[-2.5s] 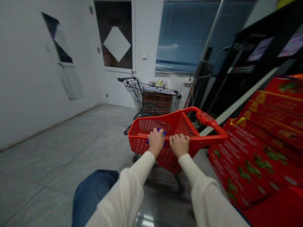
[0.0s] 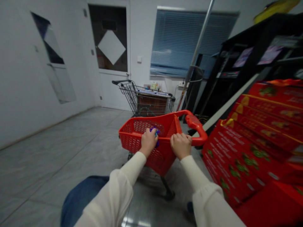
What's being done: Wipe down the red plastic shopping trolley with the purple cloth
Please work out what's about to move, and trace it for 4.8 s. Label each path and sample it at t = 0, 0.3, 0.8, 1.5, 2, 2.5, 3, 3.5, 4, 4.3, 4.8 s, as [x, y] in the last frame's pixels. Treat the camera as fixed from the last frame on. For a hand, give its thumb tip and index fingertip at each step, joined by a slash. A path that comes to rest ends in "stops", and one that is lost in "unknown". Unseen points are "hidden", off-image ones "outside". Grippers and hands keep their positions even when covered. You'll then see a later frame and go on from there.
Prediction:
red plastic shopping trolley: [158, 142] [155, 140] [155, 140] [155, 139] [156, 136] [158, 135] [160, 133] [160, 132] [160, 133] stops
purple cloth: [155, 134] [160, 132] [166, 134] [158, 130] [166, 131] [158, 129] [163, 129] [157, 128] [153, 127] [143, 121] [149, 123]
left hand: [158, 135]/[157, 130] [160, 133]/[159, 129] [166, 133]/[165, 129] [159, 131]/[159, 127] [167, 131]/[167, 127] [159, 129]/[158, 125] [164, 130]/[164, 126] [158, 129]/[159, 125] [155, 128]/[155, 124] [145, 124]/[144, 120] [151, 124]/[150, 121]
right hand: [173, 135]/[173, 139] [166, 135]/[167, 138] [178, 135]/[179, 139] [176, 134]/[175, 135] [180, 134]/[176, 131] [175, 133]/[171, 129] [175, 132]/[174, 125] [168, 130]/[169, 123] [167, 128]/[167, 123] [171, 126]/[169, 122] [167, 127]/[166, 122]

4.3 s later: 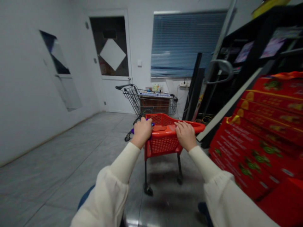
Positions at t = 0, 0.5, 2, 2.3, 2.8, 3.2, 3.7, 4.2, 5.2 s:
purple cloth: [149, 124] [155, 126] [162, 123] [153, 122] [156, 121] [150, 121] [148, 122] [150, 123] [140, 125]
left hand: [151, 126]/[150, 123] [157, 126]/[156, 124] [165, 127]/[164, 123] [158, 124]/[156, 122] [161, 124]/[158, 121] [155, 122]/[153, 119] [152, 123]/[151, 120] [155, 127]/[154, 124] [143, 129]/[143, 127]
right hand: [176, 128]/[174, 123] [172, 128]/[171, 123] [175, 130]/[174, 124] [178, 132]/[175, 127] [176, 132]/[173, 128] [171, 135]/[169, 130] [171, 138]/[171, 130] [176, 137]/[181, 127] [159, 137]/[161, 129]

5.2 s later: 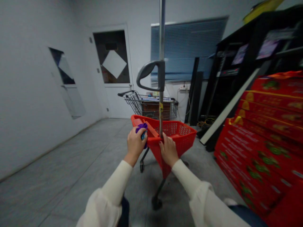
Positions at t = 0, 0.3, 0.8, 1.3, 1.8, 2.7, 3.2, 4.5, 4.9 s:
red plastic shopping trolley: [165, 140] [165, 140] [165, 144] [165, 144] [165, 145] [163, 145] [162, 145] [157, 139] [157, 138]
purple cloth: [142, 130] [149, 138] [150, 137] [148, 137] [150, 138] [143, 138] [153, 138] [167, 145] [159, 142]
left hand: [145, 134]/[145, 131] [150, 148]/[155, 146] [153, 145]/[158, 142] [156, 138]/[156, 138] [156, 140]/[156, 139] [153, 140]/[153, 138] [157, 143]/[157, 138] [169, 149]/[169, 145] [161, 146]/[162, 142]
right hand: [162, 141]/[163, 133] [160, 140]/[157, 137] [165, 141]/[164, 143] [171, 144]/[171, 147] [167, 144]/[168, 147] [173, 146]/[174, 148] [179, 149]/[180, 150] [177, 152]/[175, 151] [177, 153]/[174, 151]

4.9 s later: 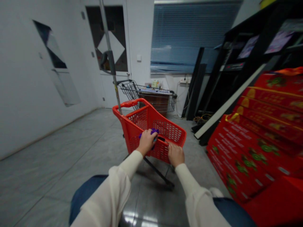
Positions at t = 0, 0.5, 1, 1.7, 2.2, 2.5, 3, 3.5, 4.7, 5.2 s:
red plastic shopping trolley: [151, 131] [151, 130] [152, 129] [153, 130] [154, 132] [155, 131] [158, 130] [160, 127] [159, 130] [163, 131]
purple cloth: [153, 134] [153, 135] [153, 137] [148, 134] [147, 134] [153, 145] [150, 143] [152, 144] [149, 142] [139, 139]
left hand: [155, 138]/[156, 134] [155, 140]/[157, 137] [155, 143]/[157, 140] [150, 137]/[151, 134] [150, 139]/[151, 136] [154, 151]/[157, 147] [152, 148]/[154, 144] [155, 150]/[156, 145] [150, 148]/[152, 144] [141, 142]/[142, 139]
right hand: [170, 146]/[168, 143] [166, 150]/[165, 146] [170, 150]/[167, 150] [169, 152]/[167, 153] [169, 151]/[167, 151] [167, 150]/[168, 152] [164, 148]/[166, 151] [166, 146]/[167, 149] [160, 147]/[160, 150] [158, 147]/[157, 145]

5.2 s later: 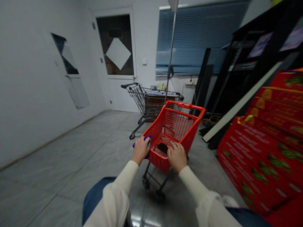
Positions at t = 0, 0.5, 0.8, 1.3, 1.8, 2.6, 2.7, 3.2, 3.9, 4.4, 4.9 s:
red plastic shopping trolley: [171, 133] [178, 135] [180, 134] [181, 135] [184, 135] [182, 136] [183, 137] [183, 138] [185, 140] stops
purple cloth: [147, 141] [150, 140] [158, 148] [157, 148] [154, 146] [158, 140] [154, 140] [162, 138] [157, 139] [163, 138] [155, 139]
left hand: [150, 144]/[150, 141] [152, 143]/[154, 139] [159, 151]/[160, 148] [158, 149]/[159, 146] [156, 145]/[156, 143] [162, 142]/[161, 138] [156, 141]/[156, 138] [164, 142]/[164, 138] [159, 140]/[159, 137] [166, 138]/[163, 138] [156, 136]/[154, 136]
right hand: [167, 150]/[165, 148] [170, 150]/[168, 146] [169, 150]/[167, 147] [171, 143]/[171, 143] [168, 143]/[169, 140] [169, 139]/[170, 140] [172, 138]/[174, 140] [173, 139]/[174, 142] stops

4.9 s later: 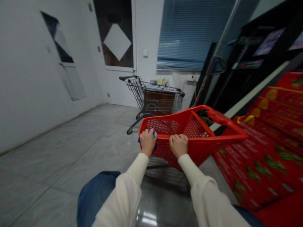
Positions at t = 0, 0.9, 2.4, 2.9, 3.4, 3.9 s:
red plastic shopping trolley: [185, 138] [180, 136] [173, 137] [167, 135] [164, 135] [168, 136]
purple cloth: [153, 136] [156, 135] [149, 134] [155, 133] [163, 132] [159, 133]
left hand: [155, 133]/[153, 132] [158, 133]/[157, 131] [153, 131]/[151, 129] [157, 132]/[156, 130] [163, 129]/[162, 127] [161, 130]/[159, 129]
right hand: [171, 137]/[171, 140] [171, 136]/[171, 138] [171, 135]/[172, 139] [178, 132]/[180, 135] [175, 130]/[178, 133] [180, 132]/[182, 136]

